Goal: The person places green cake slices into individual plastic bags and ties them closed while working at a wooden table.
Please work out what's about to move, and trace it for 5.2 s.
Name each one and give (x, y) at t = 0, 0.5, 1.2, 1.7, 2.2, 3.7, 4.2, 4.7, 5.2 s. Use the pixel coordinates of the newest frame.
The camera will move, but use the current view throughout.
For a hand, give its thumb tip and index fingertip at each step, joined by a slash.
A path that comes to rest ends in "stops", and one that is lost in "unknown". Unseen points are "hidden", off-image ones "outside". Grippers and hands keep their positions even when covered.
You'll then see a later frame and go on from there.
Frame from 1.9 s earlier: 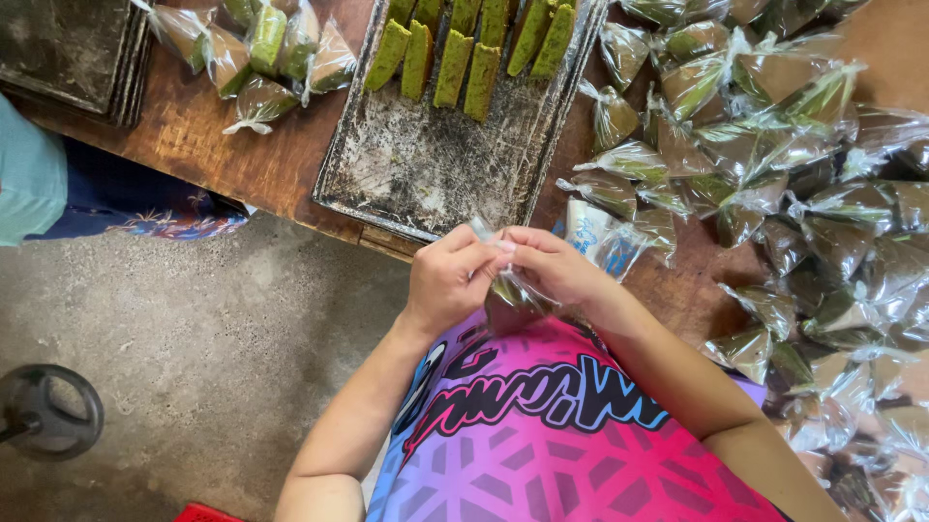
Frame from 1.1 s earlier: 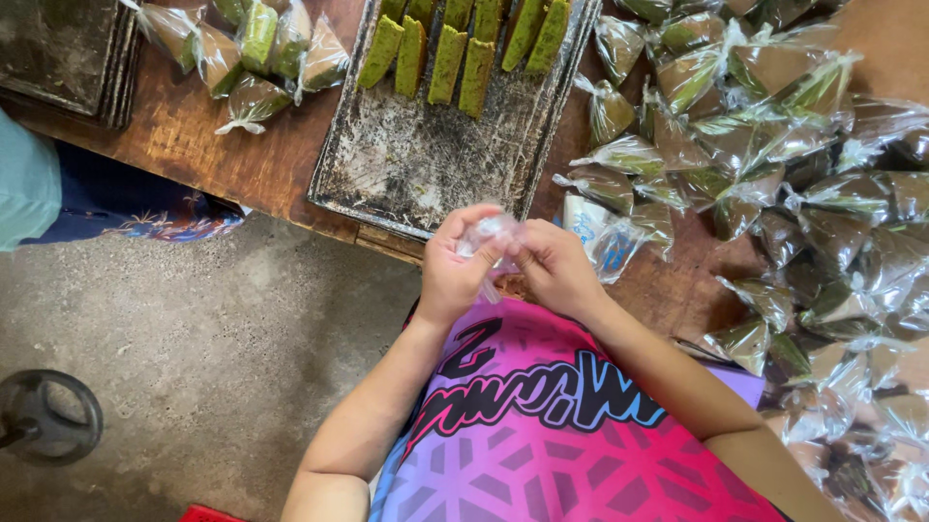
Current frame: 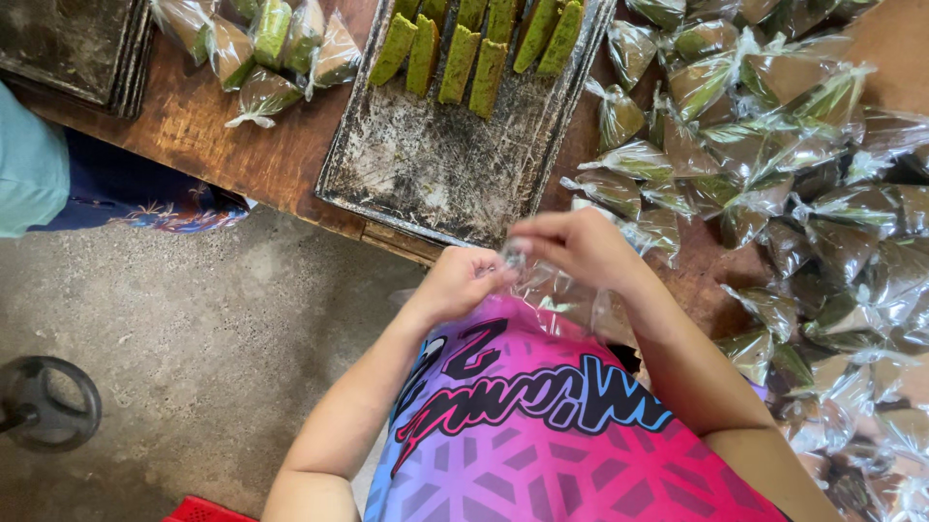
green cake slice: (488, 78) (488, 78) (486, 74) (491, 242) (516, 272) (516, 299) (523, 296) hidden hidden
bunch of clear plastic bags: (501, 283) (406, 264) (377, 303) (454, 292) (381, 267) (477, 298) (471, 314) (484, 295) (503, 274)
clear plastic bag: (555, 290) (488, 232) (452, 244) (495, 245) (516, 259) (509, 280) (515, 282) hidden hidden
left hand: (516, 277)/(509, 279) (464, 221)/(451, 231) (427, 256)/(434, 220) (470, 238)/(495, 199) (496, 268)/(491, 250) (498, 257)/(493, 193) (510, 277)/(506, 260) (525, 277)/(524, 261) (511, 237)/(505, 204)
right hand: (517, 250)/(511, 231) (527, 230)/(528, 230) (478, 79)/(501, 51) (531, 257)/(498, 229) (524, 243)/(552, 248) (488, 253)/(488, 247) (497, 247)/(507, 244) (594, 169)/(574, 180) (532, 243)/(522, 239)

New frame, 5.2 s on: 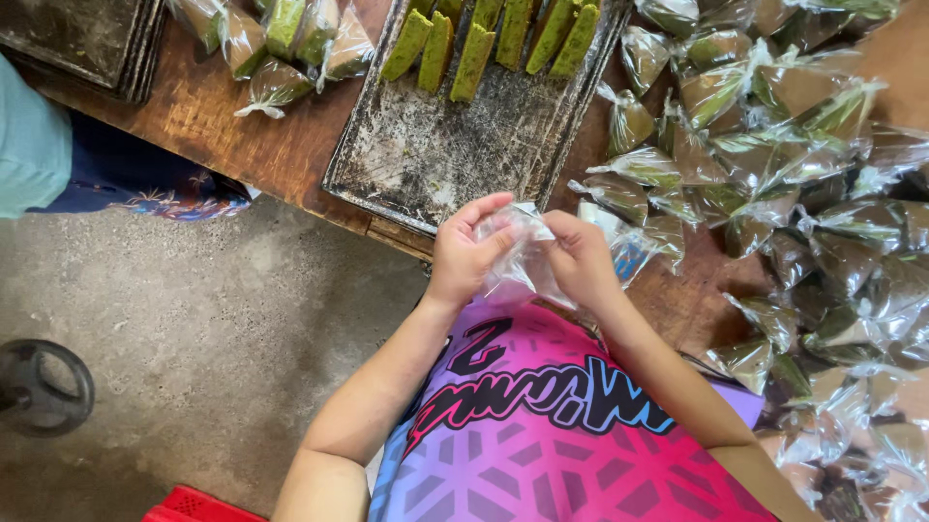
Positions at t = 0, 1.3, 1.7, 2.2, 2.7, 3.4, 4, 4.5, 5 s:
green cake slice: (472, 64) (472, 64) (472, 64) (473, 60) (495, 222) (537, 279) (548, 260) (530, 276) (526, 291)
bunch of clear plastic bags: (508, 268) (431, 292) (426, 269) (404, 274) (473, 279) (451, 296) (465, 300) (440, 291) (477, 297)
clear plastic bag: (525, 244) (527, 289) (517, 220) (437, 201) (494, 242) (531, 266) (548, 260) (529, 275) (519, 283)
left hand: (517, 231)/(511, 199) (518, 246)/(502, 243) (493, 237)/(499, 233) (445, 228)/(448, 190) (474, 227)/(490, 183) (496, 262)/(508, 231) (504, 237)/(501, 251) (514, 253)/(527, 216) (510, 250)/(504, 240)
right hand: (537, 238)/(527, 234) (513, 254)/(509, 248) (540, 201)/(533, 186) (452, 53)/(476, 24) (515, 236)/(489, 201) (539, 232)/(536, 217) (550, 238)/(540, 242) (509, 250)/(504, 241) (502, 240)/(505, 233)

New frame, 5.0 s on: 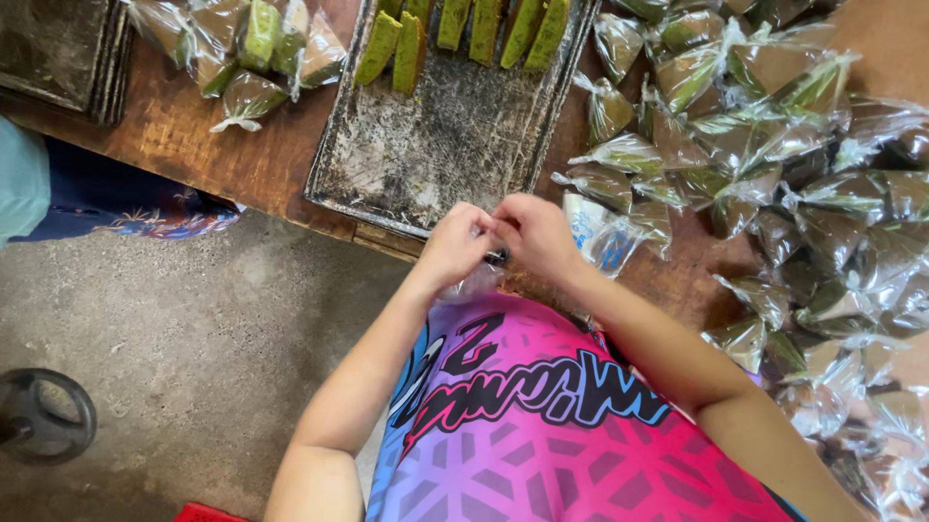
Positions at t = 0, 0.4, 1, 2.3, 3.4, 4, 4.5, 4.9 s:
green cake slice: (515, 276) (497, 270) hidden hidden hidden hidden hidden hidden
green cake slice: (408, 52) (408, 52) (408, 52) (408, 52) (478, 207) (522, 257) (518, 250) (480, 239)
bunch of clear plastic bags: (467, 284) (384, 238) (483, 252) (372, 239) (452, 267) (447, 270) (462, 273) (451, 265)
clear plastic bag: hidden hidden hidden (455, 197) (479, 221) (515, 235) (517, 246) (481, 235)
left hand: (497, 236)/(491, 226) (490, 218)/(484, 221) (465, 174)/(467, 162) (433, 200)/(430, 202) (460, 216)/(474, 174) (477, 255)/(486, 212) (486, 214)/(484, 229) (470, 198)/(470, 216)
right hand: (489, 225)/(492, 219) (499, 230)/(483, 234) (499, 223)/(487, 204) (464, 216)/(464, 196) (499, 229)/(476, 196) (518, 218)/(534, 217) (517, 216)/(508, 216) (515, 211)/(509, 217)

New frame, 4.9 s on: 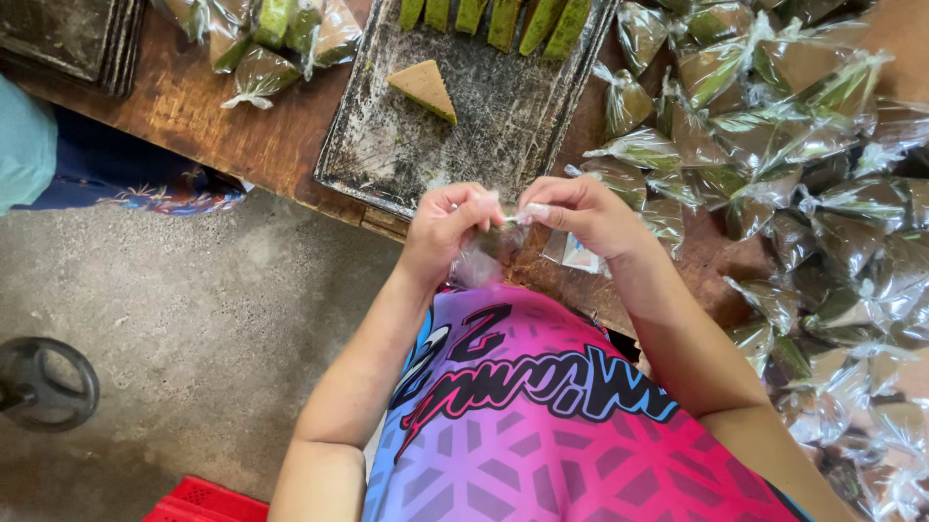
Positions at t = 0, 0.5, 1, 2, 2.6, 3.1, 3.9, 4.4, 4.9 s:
green cake slice: (498, 244) (494, 264) (518, 266) hidden hidden hidden hidden hidden hidden
green cake slice: (424, 88) (424, 88) (424, 88) (424, 88) (424, 88) (424, 88) (479, 168) (541, 215) (547, 242)
bunch of clear plastic bags: (467, 268) (416, 248) (473, 288) (494, 252) (471, 264) (410, 266) (441, 284) (447, 283) (454, 282)
clear plastic bag: (499, 239) (495, 258) (511, 259) hidden hidden hidden hidden hidden hidden
clear plastic bag: hidden hidden hidden (537, 241) (525, 260) (475, 224) (474, 221) (529, 226) (539, 234)
left hand: (490, 201)/(489, 219) (489, 231)/(494, 178) (519, 257)/(515, 244) (519, 213)/(510, 174) (516, 222)/(502, 224) (463, 261)/(477, 252) (454, 235)/(458, 202) (510, 232)/(527, 188) (507, 235)/(504, 227)
right hand: (535, 216)/(527, 221) (496, 214)/(500, 214) (502, 237)/(509, 232) (553, 199)/(544, 201) (516, 224)/(516, 205) (491, 202)/(481, 178) (525, 180)/(529, 161) (529, 257)/(543, 244) (547, 201)/(545, 189)

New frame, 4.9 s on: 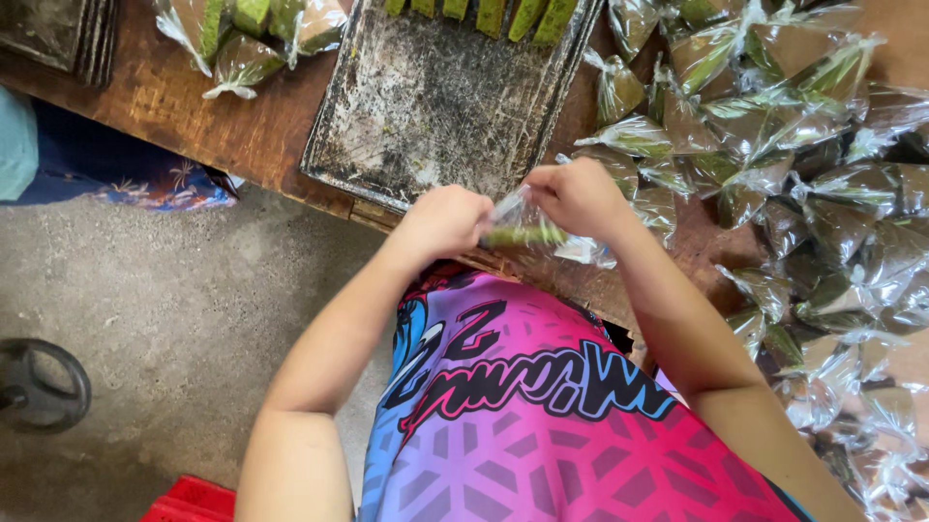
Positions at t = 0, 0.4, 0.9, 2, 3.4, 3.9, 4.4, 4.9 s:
green cake slice: (523, 236) (506, 181) (529, 257) (503, 230) hidden hidden hidden hidden
bunch of clear plastic bags: (438, 277) (443, 276) (459, 277) (414, 231) (452, 199) (454, 200) (473, 200) (489, 235)
clear plastic bag: (521, 228) (506, 185) (526, 252) (498, 219) hidden hidden hidden hidden
left hand: (490, 228)/(487, 221) (491, 219)/(482, 229) (500, 248)/(503, 238) (503, 220)/(510, 207) (469, 189)/(459, 169) (473, 191)/(462, 173) (495, 189)/(487, 179) (508, 196)/(503, 175)
right hand: (528, 194)/(525, 182) (531, 215)/(523, 218) (527, 270)/(526, 262) (506, 205)/(501, 213) outside unknown

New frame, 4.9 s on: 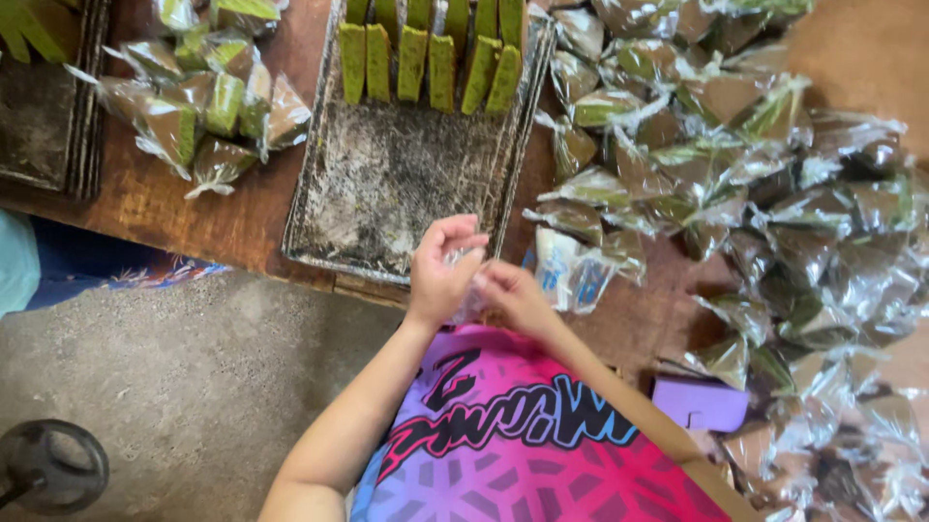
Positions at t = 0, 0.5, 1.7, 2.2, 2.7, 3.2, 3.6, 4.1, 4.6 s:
bunch of clear plastic bags: (464, 287) (461, 299) (465, 342) (459, 317) (420, 332) (449, 308) (385, 313) (454, 327) (394, 313)
clear plastic bag: hidden hidden (534, 328) (544, 311) (554, 318) (552, 307) (528, 316) (515, 303) (503, 280)
left hand: (475, 252)/(468, 233) (443, 243)/(447, 233) (488, 308)/(483, 275) (488, 263)/(477, 273) (521, 320)/(503, 289) (528, 321)/(524, 311) (491, 300)/(478, 292) (477, 284)/(474, 282) (494, 280)/(475, 283)
right hand: (471, 289)/(467, 291) (464, 280)/(468, 283) (493, 275)/(492, 267) (498, 241)/(503, 234) (530, 231)/(532, 230) (533, 220)/(534, 221) (510, 297)/(515, 295) (507, 260)/(516, 256) (508, 262)/(505, 264)

